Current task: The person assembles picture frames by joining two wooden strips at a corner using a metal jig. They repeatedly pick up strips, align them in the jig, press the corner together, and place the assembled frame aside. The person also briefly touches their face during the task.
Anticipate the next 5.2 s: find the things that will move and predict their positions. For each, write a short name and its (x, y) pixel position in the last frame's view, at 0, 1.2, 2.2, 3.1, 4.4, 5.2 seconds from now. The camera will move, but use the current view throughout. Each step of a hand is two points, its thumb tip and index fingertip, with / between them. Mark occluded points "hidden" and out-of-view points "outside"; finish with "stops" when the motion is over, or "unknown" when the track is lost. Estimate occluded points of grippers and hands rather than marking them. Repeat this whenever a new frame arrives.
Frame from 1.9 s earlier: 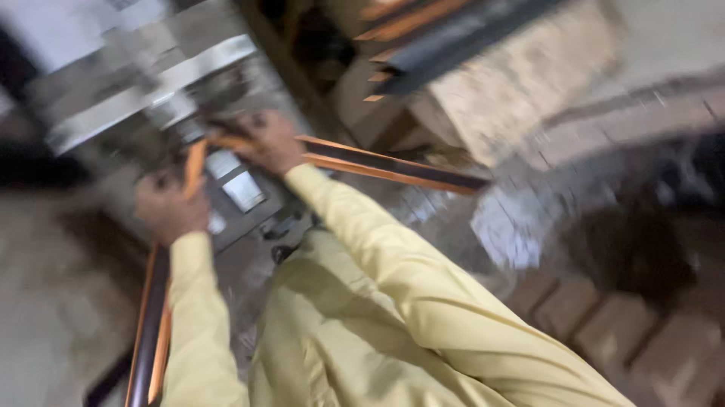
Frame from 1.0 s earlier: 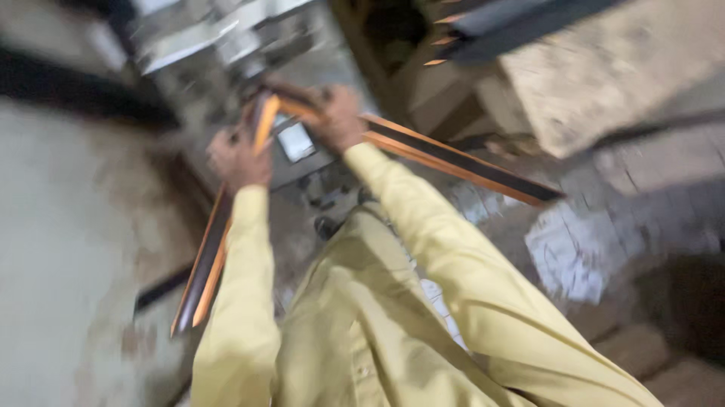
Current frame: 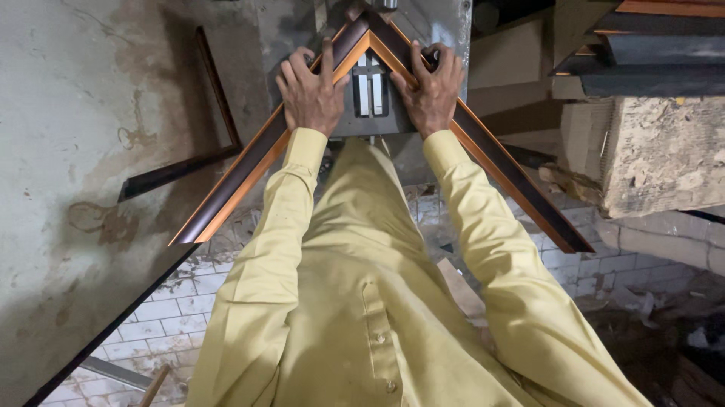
short brown and orange frame strip: (270, 138) (269, 139) (272, 135) (268, 109) (274, 106) (265, 143)
long brown and orange frame strip: (481, 141) (479, 148) (481, 138) (482, 122) (487, 129) (496, 139)
left hand: (347, 78)/(327, 39) (347, 87)/(329, 72) (350, 86)/(332, 73) (297, 117)/(261, 102) (307, 119)/(263, 101) (272, 209)/(230, 166)
right hand: (394, 76)/(414, 42) (394, 88)/(413, 53) (394, 84)/(420, 50) (392, 54)/(415, 20) (390, 60)/(414, 30) (514, 154)/(540, 133)

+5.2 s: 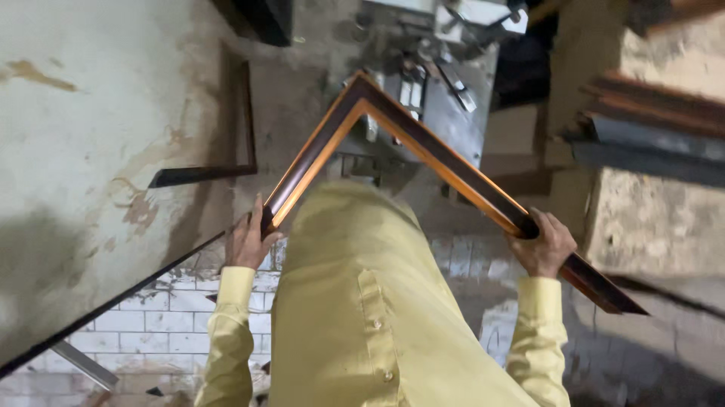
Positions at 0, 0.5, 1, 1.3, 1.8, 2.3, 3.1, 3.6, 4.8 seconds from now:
short brown and orange frame strip: (299, 173) (247, 122) (237, 208) (227, 183) (217, 182) (210, 180) stops
long brown and orange frame strip: (494, 201) (374, 180) (275, 161) (250, 117) (248, 116) (264, 112) stops
short brown and orange frame strip: hidden hidden hidden hidden hidden hidden outside (676, 18) (306, 133)
long brown and orange frame strip: (655, 162) (655, 162) (655, 162) (655, 162) (655, 162) (655, 162) outside outside (498, 194)
left hand: (283, 235)/(256, 190) (264, 154)/(223, 122) (215, 181)/(204, 190) (214, 167)/(202, 186) (191, 179)/(184, 204) (353, 193)/(348, 180) outside (567, 115)/(579, 73) (357, 118)/(347, 80)
right hand: (507, 218)/(529, 203) (239, 231)/(215, 230) (443, 235)/(437, 220) (505, 274)/(505, 256) (506, 284)/(508, 263) (558, 221)/(563, 217) (530, 220)/(541, 217) (512, 289)/(524, 293) (453, 163)/(469, 135)

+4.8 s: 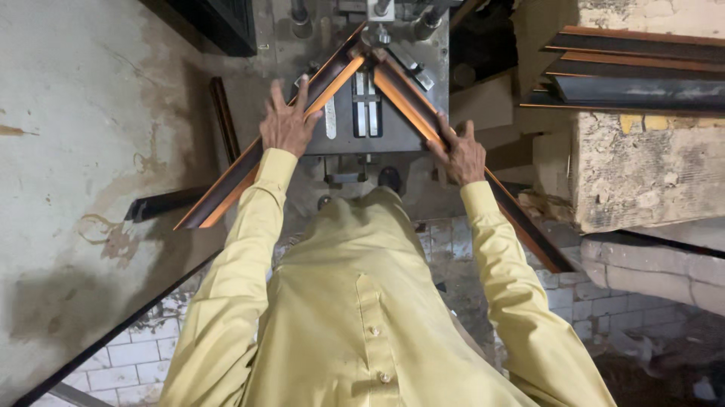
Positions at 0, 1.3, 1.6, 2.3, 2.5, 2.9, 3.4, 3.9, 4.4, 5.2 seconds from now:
short brown and orange frame strip: (272, 138) (276, 162) (275, 159) (280, 157) (277, 160) (280, 158) (277, 158) (274, 134) (277, 138) (280, 139)
long brown and orange frame strip: (470, 167) (463, 167) (463, 169) (462, 175) (461, 174) (464, 173) (465, 169) (467, 152) (467, 155) (473, 157)
left hand: (321, 115)/(303, 77) (345, 113)/(327, 82) (346, 116)/(328, 88) (344, 126)/(325, 112) (344, 126)/(326, 112) (346, 126)/(327, 115) (346, 121)/(328, 107) (348, 101)/(324, 70) (316, 131)/(281, 112) (320, 135)/(289, 114)
right hand: (428, 143)/(440, 112) (391, 114)/(407, 85) (391, 117)/(406, 88) (388, 128)/(401, 97) (388, 127)/(403, 97) (389, 128)/(403, 97) (389, 122)/(404, 92) (386, 97)/(402, 70) stops

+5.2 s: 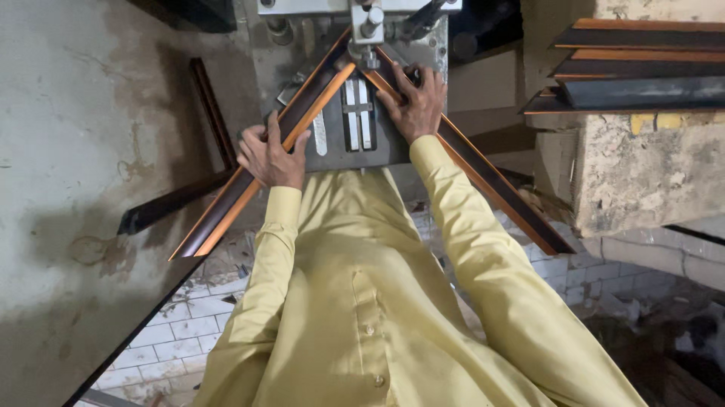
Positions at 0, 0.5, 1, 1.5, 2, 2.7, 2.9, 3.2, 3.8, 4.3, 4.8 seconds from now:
short brown and orange frame strip: (266, 153) (269, 153) (268, 137) (225, 205) (184, 220) (208, 198) (192, 194) (192, 197) (175, 201) stops
long brown and orange frame strip: (471, 156) (474, 160) (478, 146) (462, 179) (277, 259) (217, 125) (197, 118) (207, 119) (224, 111) stops
long brown and orange frame strip: (648, 94) (648, 94) (648, 94) (648, 94) (648, 94) (648, 94) (648, 94) (648, 94) (648, 94) outside outside
left hand: (310, 134)/(275, 114) (315, 131)/(281, 111) (278, 165)/(248, 128) (246, 232)/(183, 208) (195, 191)/(150, 176) (202, 189)/(200, 203) (182, 185)/(171, 191) (174, 199)/(168, 208) (346, 173)/(343, 156) outside outside
right hand: (380, 95)/(396, 64) (382, 94)/(398, 65) (440, 133)/(466, 100) (451, 181)/(455, 164) (248, 251)/(231, 255) (490, 220)/(485, 204) (511, 236)/(509, 220) (502, 237)/(501, 220) (573, 131)/(568, 122) (575, 68)/(609, 69) (558, 82)/(608, 88)

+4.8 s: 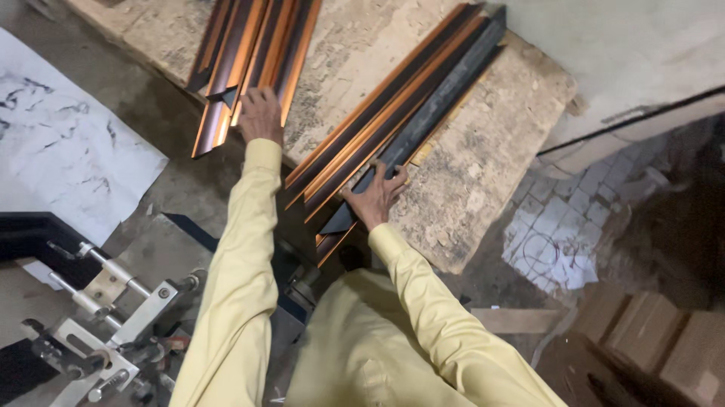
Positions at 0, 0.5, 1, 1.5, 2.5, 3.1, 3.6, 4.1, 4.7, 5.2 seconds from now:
short brown and orange frame strip: (272, 45) (267, 34) (266, 40) (277, 73) outside outside outside outside outside outside
long brown and orange frame strip: (421, 122) (442, 134) (470, 201) (536, 148) (367, 350) (328, 322) (306, 331) (310, 332) (321, 338) (314, 340)
left hand: (265, 112)/(262, 96) (257, 109)/(246, 82) (272, 111)/(224, 90) (289, 174)/(268, 155) outside outside (216, 351)/(183, 342) (210, 334)/(169, 335) (221, 342)/(184, 344) (226, 342)/(191, 347)
right hand: (344, 189)/(375, 162) (383, 197)/(439, 167) (474, 285)/(486, 257) (481, 286)/(511, 273) (353, 321)/(339, 290) (320, 289)/(303, 263) (255, 297)/(235, 278) (236, 299)/(217, 279) (253, 305)/(237, 285) (253, 309)/(239, 289)

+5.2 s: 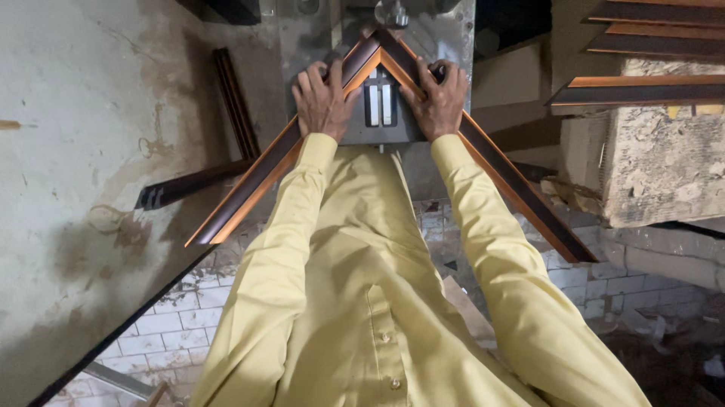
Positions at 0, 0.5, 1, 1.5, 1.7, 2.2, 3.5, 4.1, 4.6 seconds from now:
short brown and orange frame strip: (281, 150) (282, 154) (281, 153) (280, 152) (279, 149) (277, 126) (282, 131) (281, 124) (287, 151)
long brown and orange frame strip: (487, 153) (484, 159) (485, 156) (487, 157) (486, 154) (489, 134) (490, 139) (489, 136) (499, 150)
left hand: (357, 92)/(336, 61) (355, 101)/(336, 84) (356, 97)/(336, 78) (355, 99)/(335, 82) (356, 89)/(336, 70) (352, 78)/(313, 35) (319, 120)/(279, 97) (317, 121)/(275, 93) (279, 203)/(258, 160)
right hand: (403, 89)/(421, 58) (402, 99)/(418, 67) (402, 96)/(419, 64) (402, 95)/(420, 63) (401, 87)/(421, 53) (399, 67)/(415, 33) (399, 72)/(417, 39) (401, 75)/(418, 42) (506, 179)/(523, 152)

